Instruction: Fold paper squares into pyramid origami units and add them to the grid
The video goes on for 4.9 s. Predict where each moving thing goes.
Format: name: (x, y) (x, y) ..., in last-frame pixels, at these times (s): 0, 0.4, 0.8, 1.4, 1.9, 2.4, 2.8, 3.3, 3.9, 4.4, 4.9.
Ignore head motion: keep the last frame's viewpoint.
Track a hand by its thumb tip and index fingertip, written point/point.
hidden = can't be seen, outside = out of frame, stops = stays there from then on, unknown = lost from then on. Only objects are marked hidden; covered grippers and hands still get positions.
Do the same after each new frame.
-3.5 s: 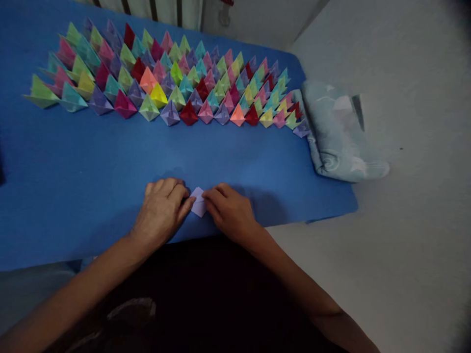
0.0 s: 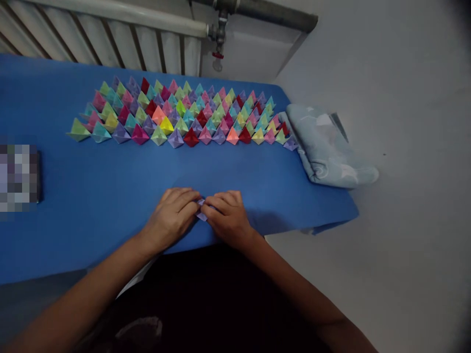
left hand: (196, 207)/(201, 208) (189, 216)/(203, 207) (190, 218)/(203, 209) (192, 220)/(200, 216) (187, 224)/(192, 220) (190, 218)/(190, 218) (191, 219)/(189, 217) (190, 221)/(198, 216) (194, 220)/(202, 212) (196, 212)/(197, 215) (196, 209)/(194, 206)
right hand: (205, 209)/(198, 212) (206, 218)/(195, 217) (214, 220)/(204, 211) (210, 218)/(204, 218) (208, 219)/(204, 218) (205, 214)/(204, 216) (206, 216)/(204, 217) (208, 220)/(200, 222) (206, 216)/(205, 218) (205, 211)/(207, 216) (206, 209)/(208, 217)

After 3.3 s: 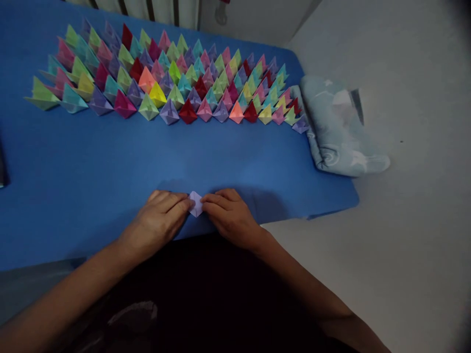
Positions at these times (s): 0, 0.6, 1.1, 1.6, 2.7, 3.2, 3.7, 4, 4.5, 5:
lavender folded origami paper: (196, 204) (198, 200) (196, 199) (196, 199) (193, 202) (190, 202) (195, 201) (195, 201) (199, 202) (196, 191)
left hand: (188, 210)/(196, 204) (192, 209)/(201, 199) (194, 200)/(195, 203) (194, 197)/(192, 193) (188, 204)/(198, 199) (185, 203)/(195, 201) (185, 204)/(196, 200) (185, 203)/(196, 199) (197, 206)/(197, 205) (190, 195)/(190, 199)
right hand: (207, 208)/(198, 210) (206, 205)/(204, 206) (204, 198)/(206, 203) (205, 197)/(208, 204) (198, 199)/(197, 203) (197, 200)/(197, 202) (205, 200)/(211, 203) (213, 199)/(215, 201) (214, 196)/(217, 199) (215, 193)/(219, 195)

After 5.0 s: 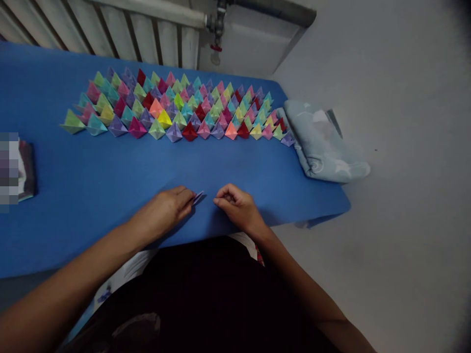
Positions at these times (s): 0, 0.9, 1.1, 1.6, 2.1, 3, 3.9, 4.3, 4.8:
lavender folded origami paper: (198, 198) (198, 187) (199, 186) (197, 191) (196, 192) (202, 194) (200, 196) (202, 204) (203, 205)
left hand: (192, 201)/(192, 205) (192, 191)/(198, 184) (193, 190)/(199, 184) (197, 191)/(195, 185) (195, 191)/(191, 186) (199, 197)/(199, 200) (199, 196)/(192, 205) (202, 203)/(188, 201) (203, 206)/(195, 221)
right hand: (215, 198)/(218, 200) (202, 190)/(197, 185) (201, 188)/(195, 183) (205, 191)/(194, 189) (207, 204)/(193, 199) (206, 186)/(207, 192) (203, 199)/(208, 213) (201, 195)/(204, 205) (196, 196)/(201, 204)

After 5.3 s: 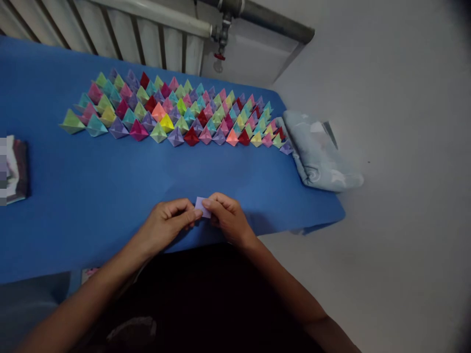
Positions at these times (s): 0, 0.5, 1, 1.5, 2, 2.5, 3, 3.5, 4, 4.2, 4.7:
left hand: (203, 211)/(191, 225) (202, 207)/(196, 219) (195, 204)/(189, 215) (193, 204)/(191, 205) (193, 213)/(198, 213) (194, 210)/(197, 210) (195, 204)/(192, 208) (193, 200)/(188, 208) stops
right hand: (203, 199)/(210, 213) (200, 203)/(207, 211) (203, 206)/(203, 200) (205, 208)/(194, 209) (201, 213)/(195, 210) (203, 210)/(196, 210) (204, 205)/(203, 210) (201, 201)/(204, 207) stops

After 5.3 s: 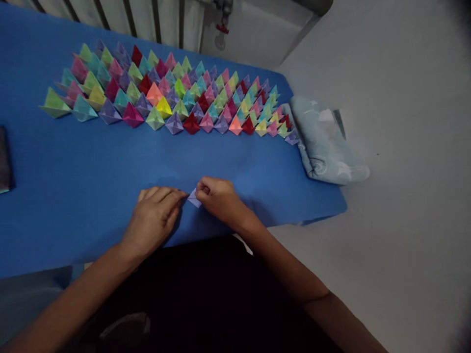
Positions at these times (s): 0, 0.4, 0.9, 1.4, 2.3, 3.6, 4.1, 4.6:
left hand: (179, 200)/(190, 196) (181, 204)/(190, 199) (178, 203)/(192, 202) (181, 204)/(192, 199) (191, 194)/(195, 193) (195, 201)/(196, 204) (193, 207)/(197, 206) (193, 204)/(195, 204)
right hand: (199, 191)/(197, 197) (194, 193)/(198, 196) (195, 192)/(196, 197) (200, 193)/(200, 196) (211, 191)/(216, 193) (202, 201)/(200, 200) (203, 208)/(199, 205) (201, 203)/(200, 204)

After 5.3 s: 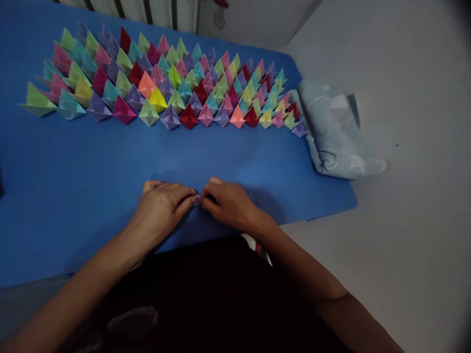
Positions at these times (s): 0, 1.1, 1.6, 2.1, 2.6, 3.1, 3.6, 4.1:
left hand: (195, 196)/(197, 199) (194, 195)/(192, 201) (191, 197)/(189, 202) (184, 213)/(187, 206) (180, 214)/(192, 210) (178, 216)/(194, 209) (177, 217)/(192, 209) (177, 218)/(189, 211)

